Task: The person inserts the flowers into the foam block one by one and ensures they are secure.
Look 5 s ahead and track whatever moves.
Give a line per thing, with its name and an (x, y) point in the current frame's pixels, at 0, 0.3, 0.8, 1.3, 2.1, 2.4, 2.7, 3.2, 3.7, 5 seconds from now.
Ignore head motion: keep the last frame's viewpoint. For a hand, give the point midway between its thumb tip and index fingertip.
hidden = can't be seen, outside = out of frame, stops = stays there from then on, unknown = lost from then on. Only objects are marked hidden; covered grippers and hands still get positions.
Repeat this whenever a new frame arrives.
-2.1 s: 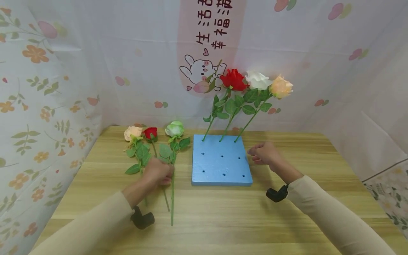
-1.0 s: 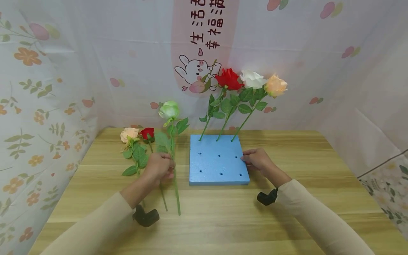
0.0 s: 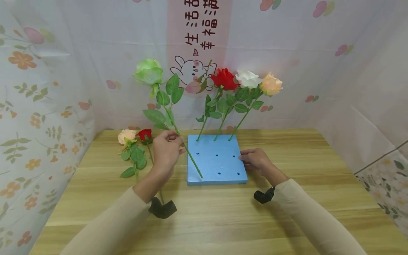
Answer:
light green rose with leafy stem: (168, 114) (163, 108) (163, 105) (171, 107) (181, 108) stops
left hand: (182, 136) (180, 130) (180, 125) (184, 128) (190, 131) (190, 130) (190, 130) (174, 133) (154, 139) (147, 153)

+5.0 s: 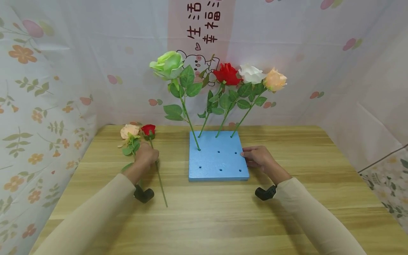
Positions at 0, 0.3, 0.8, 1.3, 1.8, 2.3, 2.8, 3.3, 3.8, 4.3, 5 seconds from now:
red rose with bare stem: (154, 155) (154, 155) (155, 148) (153, 136) (150, 129) (153, 123) (172, 120) (191, 116) (200, 113) (206, 114) (209, 111)
left hand: (148, 150) (152, 152) (158, 149) (157, 137) (156, 134) (163, 131) (181, 124) (200, 118) (206, 116) (211, 116) (214, 112)

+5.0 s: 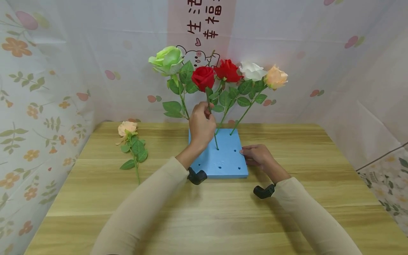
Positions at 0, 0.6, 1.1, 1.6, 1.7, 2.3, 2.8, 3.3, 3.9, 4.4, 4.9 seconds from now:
left hand: (214, 110) (215, 110) (213, 108) (213, 109) (213, 110) (210, 112) (204, 119) (193, 132) (160, 134) (136, 139) (130, 146)

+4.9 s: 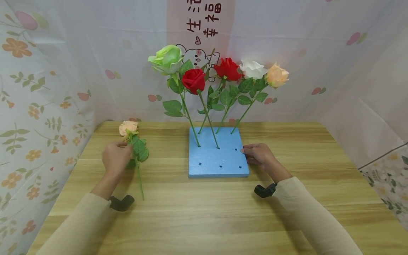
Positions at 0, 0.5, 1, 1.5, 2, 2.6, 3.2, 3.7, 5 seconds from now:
peach rose with leafy stem: (136, 154) (136, 154) (137, 153) (137, 153) (136, 145) (129, 130) (131, 121) (150, 117) (231, 106)
left hand: (130, 145) (132, 150) (134, 151) (137, 154) (136, 146) (132, 133) (138, 129) (159, 129) (232, 114)

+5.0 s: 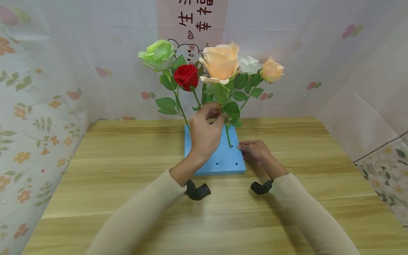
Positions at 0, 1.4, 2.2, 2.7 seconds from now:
peach rose with leafy stem: (224, 103) (229, 111) (227, 111) hidden
left hand: (227, 111) (232, 117) (230, 118) unknown

